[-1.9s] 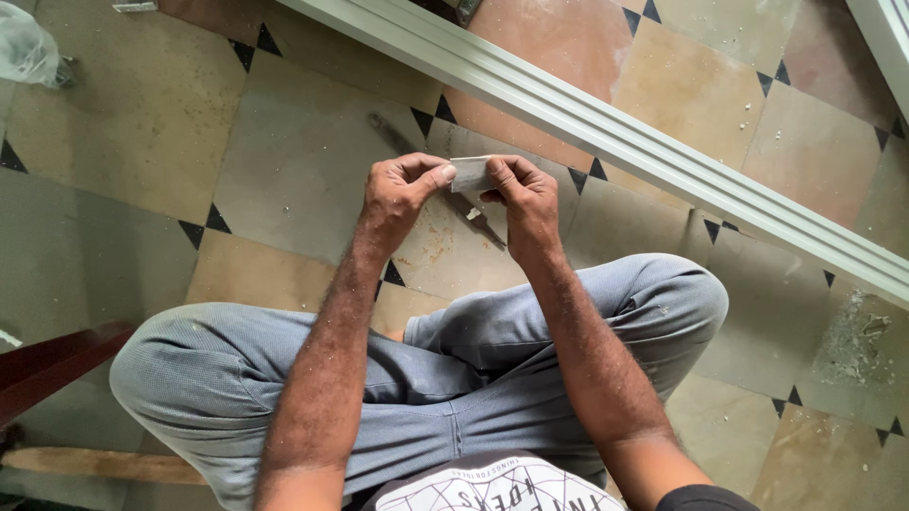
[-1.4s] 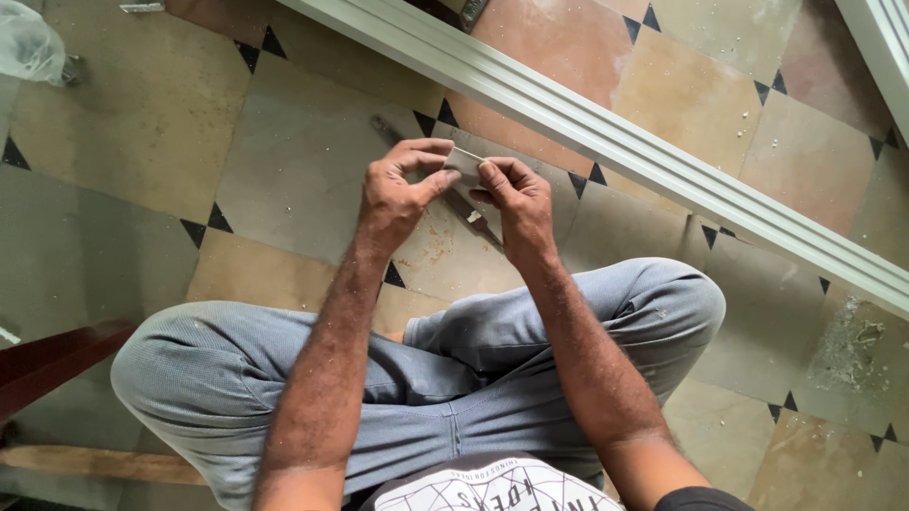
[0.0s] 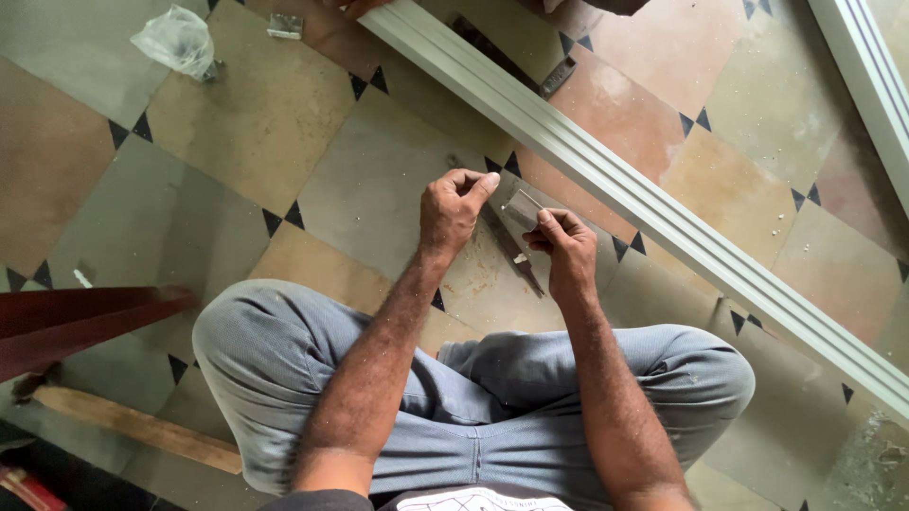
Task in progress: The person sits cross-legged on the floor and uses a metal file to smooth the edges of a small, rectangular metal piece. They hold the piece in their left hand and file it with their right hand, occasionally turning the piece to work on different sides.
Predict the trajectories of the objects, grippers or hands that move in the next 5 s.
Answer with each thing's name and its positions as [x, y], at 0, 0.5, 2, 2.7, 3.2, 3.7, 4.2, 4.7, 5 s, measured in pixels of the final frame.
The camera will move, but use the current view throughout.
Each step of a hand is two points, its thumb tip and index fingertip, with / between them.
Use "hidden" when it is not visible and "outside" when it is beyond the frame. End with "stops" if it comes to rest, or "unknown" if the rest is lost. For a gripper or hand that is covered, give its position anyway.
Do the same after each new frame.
left hand: [494, 174]/[488, 181] [486, 170]/[482, 177] [495, 177]/[490, 184] [497, 177]/[492, 184] [514, 199]/[498, 187] [508, 201]/[502, 195] [498, 168]/[493, 183] [508, 175]/[497, 181] [511, 177]/[501, 182]
right hand: [545, 215]/[538, 218] [539, 215]/[534, 216] [525, 216]/[521, 217] [523, 216]/[519, 218] [529, 212]/[526, 211] [536, 214]/[528, 209] [541, 209]/[533, 205] stops

